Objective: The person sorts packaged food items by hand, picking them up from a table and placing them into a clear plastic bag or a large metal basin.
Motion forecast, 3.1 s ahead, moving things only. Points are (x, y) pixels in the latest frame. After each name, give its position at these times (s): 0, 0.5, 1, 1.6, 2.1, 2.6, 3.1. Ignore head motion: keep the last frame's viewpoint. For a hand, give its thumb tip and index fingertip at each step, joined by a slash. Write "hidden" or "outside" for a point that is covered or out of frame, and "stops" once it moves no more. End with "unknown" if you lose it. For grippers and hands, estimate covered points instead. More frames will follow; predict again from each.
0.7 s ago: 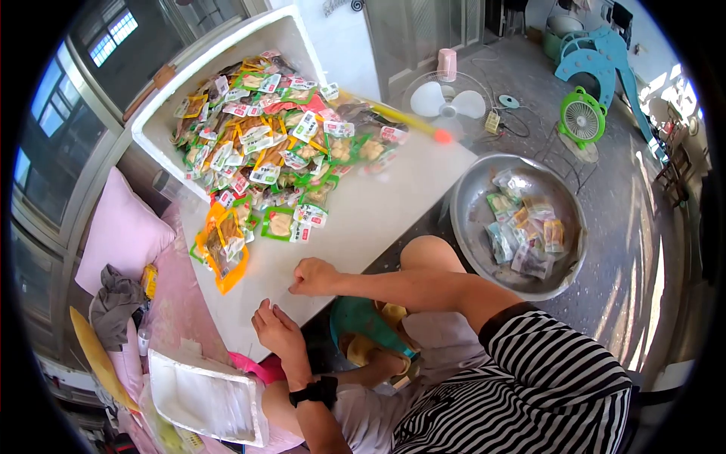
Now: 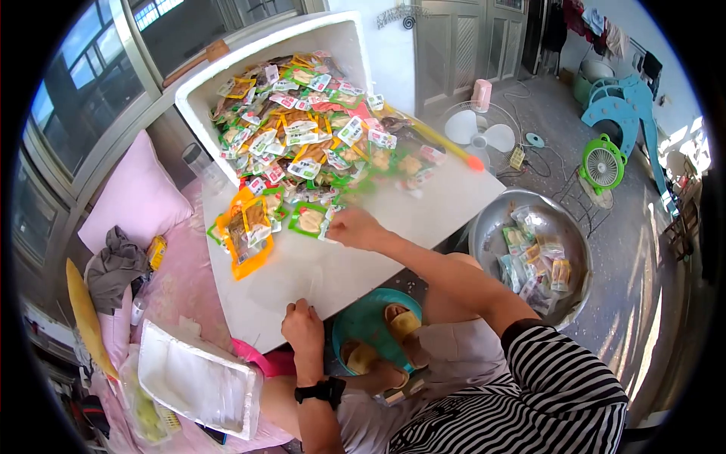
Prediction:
clear plastic bag: (289, 284) (278, 296) (275, 296) (268, 300) (268, 300) (279, 303) (270, 301)
green and white snack packet: (349, 195) (349, 195) (351, 201) (337, 276) (332, 275) (307, 286) (279, 289)
left hand: (309, 309)/(306, 306) (309, 309)/(304, 301) (310, 309)/(305, 302) (308, 306)/(305, 303) (303, 308)/(296, 294) (310, 302)/(306, 289) (306, 304)/(303, 290)
right hand: (331, 235)/(339, 239) (350, 164)/(350, 164) (352, 213)/(364, 219) (341, 259)/(333, 253) (339, 267)/(332, 266) (319, 276)/(311, 274) (308, 282)/(307, 286)

